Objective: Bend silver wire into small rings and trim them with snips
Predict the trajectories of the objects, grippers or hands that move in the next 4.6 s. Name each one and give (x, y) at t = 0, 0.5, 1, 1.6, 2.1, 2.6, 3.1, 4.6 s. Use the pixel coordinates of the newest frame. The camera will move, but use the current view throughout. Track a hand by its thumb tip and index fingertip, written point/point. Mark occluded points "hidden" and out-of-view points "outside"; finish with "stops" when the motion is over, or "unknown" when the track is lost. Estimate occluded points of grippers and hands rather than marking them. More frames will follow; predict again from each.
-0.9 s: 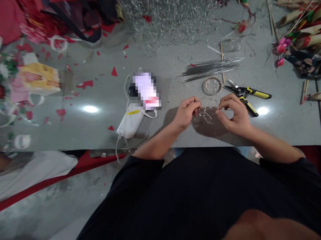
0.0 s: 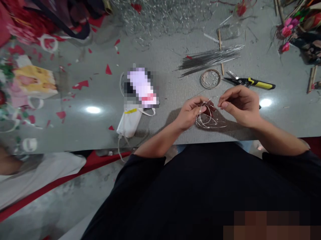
yellow and black pliers: (248, 83) (248, 83) (248, 83) (248, 83) (248, 83) (248, 83) (245, 82) (227, 109)
silver wire ring frame: (209, 115) (211, 116) (211, 118) (210, 119) (210, 121) (209, 121) (201, 109) (209, 115)
left hand: (213, 103)/(206, 108) (215, 111)/(208, 108) (219, 118)/(204, 110) (215, 119)/(206, 109) (218, 121)/(209, 117) (220, 116)/(209, 116) (211, 93)/(199, 101) (205, 120)/(199, 110)
right hand: (217, 111)/(223, 103) (214, 108)/(220, 104) (213, 111)/(217, 107) (214, 112)/(215, 107) (211, 113)/(214, 109) (216, 110)/(213, 110) (237, 87)/(244, 78) (231, 118)/(226, 105)

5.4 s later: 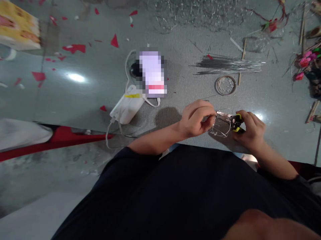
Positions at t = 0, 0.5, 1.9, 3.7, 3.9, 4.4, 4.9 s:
yellow and black pliers: (235, 121) (235, 121) (234, 123) (254, 105) (255, 97) (259, 103) (259, 103)
silver wire ring frame: (220, 124) (220, 124) (220, 122) (212, 110) (215, 111) (221, 119) (225, 129)
left hand: (215, 128)/(215, 113) (213, 123)/(215, 112) (214, 117)/(216, 116) (209, 102)/(206, 98) (210, 103)/(210, 97) (219, 109)/(221, 102) (220, 105)/(222, 89)
right hand: (235, 129)/(234, 116) (234, 128)/(235, 116) (232, 131)/(230, 119) (238, 111)/(246, 101) (241, 104)/(255, 95) (238, 108)/(236, 107) (234, 120)/(235, 121)

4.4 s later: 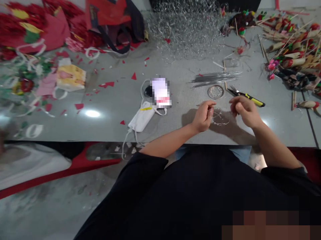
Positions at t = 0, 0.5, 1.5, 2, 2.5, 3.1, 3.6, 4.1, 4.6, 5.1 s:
yellow and black pliers: (245, 97) (245, 97) (235, 101) (231, 103) (231, 104) (231, 105) (236, 113) (234, 122) (239, 112) (238, 100)
silver wire ring frame: (218, 117) (222, 124) (220, 121) stops
thin silver wire strand: hidden hidden hidden (210, 92) (210, 92) (210, 93) (213, 102) (216, 106) (209, 85) (210, 105)
left hand: (214, 109)/(215, 105) (215, 108)/(214, 95) (211, 82)/(211, 88) (211, 91)/(213, 96) (209, 92)/(213, 95) (211, 92)/(212, 96) (214, 110)/(213, 101) (218, 114)/(206, 108) (220, 106)/(207, 109) (208, 107)/(204, 107)
right hand: (227, 103)/(227, 105) (227, 115)/(230, 117) unknown

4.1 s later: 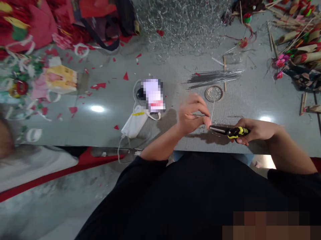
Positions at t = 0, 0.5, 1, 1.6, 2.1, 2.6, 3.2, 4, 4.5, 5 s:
yellow and black pliers: (232, 132) (238, 122) (238, 103) (239, 104) (230, 113) (229, 130) (232, 132) (228, 110) stops
thin silver wire strand: (213, 112) (204, 89) (207, 109) (206, 103) (206, 101) (205, 113) (214, 109) (210, 109) (210, 111) (210, 106)
left hand: (214, 123)/(202, 113) (217, 114)/(202, 115) (205, 110)/(201, 112) (207, 106)/(204, 107) (210, 103)/(207, 104) (215, 110)/(201, 107) (197, 142)/(205, 127) (211, 111)/(208, 115) (209, 116)/(209, 119) (210, 112)/(206, 113)
right hand: (234, 146)/(235, 145) (235, 133)/(240, 131) (233, 110)/(237, 104) (238, 113)/(238, 103) (231, 122)/(230, 115) (226, 146)/(234, 143) (234, 148)/(233, 146) (226, 118)/(227, 104) (218, 107)/(216, 112) (215, 103)/(217, 108)

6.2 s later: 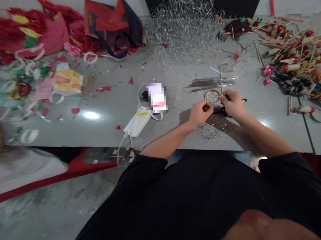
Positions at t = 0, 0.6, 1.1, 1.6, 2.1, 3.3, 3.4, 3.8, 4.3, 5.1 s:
thin silver wire strand: (212, 107) (212, 105) (225, 109) hidden hidden hidden hidden hidden hidden hidden
left hand: (211, 109)/(209, 110) (218, 98)/(208, 109) (215, 119)/(210, 114) (208, 128)/(206, 131) (210, 127)/(205, 126) (209, 124)/(205, 121) (209, 124)/(206, 121) (209, 125)/(205, 124) (211, 126)/(203, 125) (212, 132)/(205, 122)
right hand: (217, 95)/(221, 100) (210, 105)/(216, 108) (223, 111)/(226, 113) (221, 128)/(228, 130) (219, 124)/(223, 130) (216, 128)/(216, 131) (217, 128)/(216, 132) (217, 129)/(216, 133) (217, 129)/(220, 134) (216, 130)/(219, 132)

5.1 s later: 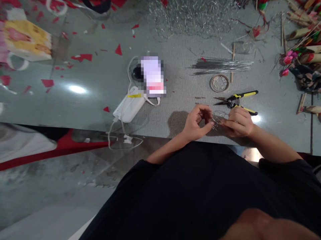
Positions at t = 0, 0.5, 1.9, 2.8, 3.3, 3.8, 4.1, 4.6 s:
yellow and black pliers: (236, 103) (236, 103) (236, 103) (235, 101) (229, 128) (228, 128) (227, 130) (227, 131)
silver wire ring frame: (217, 121) (216, 120) (215, 116) (212, 107) (214, 107) (218, 106) stops
left hand: (216, 126)/(209, 113) (211, 121)/(208, 115) (211, 115)/(205, 117) (214, 117)/(208, 115) (217, 120)/(210, 114) (220, 119)/(215, 116) (219, 119)/(218, 120) (215, 117)/(218, 118)
right hand: (220, 123)/(223, 126) (222, 124)/(220, 125) (218, 120)/(223, 117) (231, 107)/(240, 96) (228, 137)/(231, 122) (226, 137)/(231, 124) (224, 138)/(230, 126) (223, 140)/(227, 128)

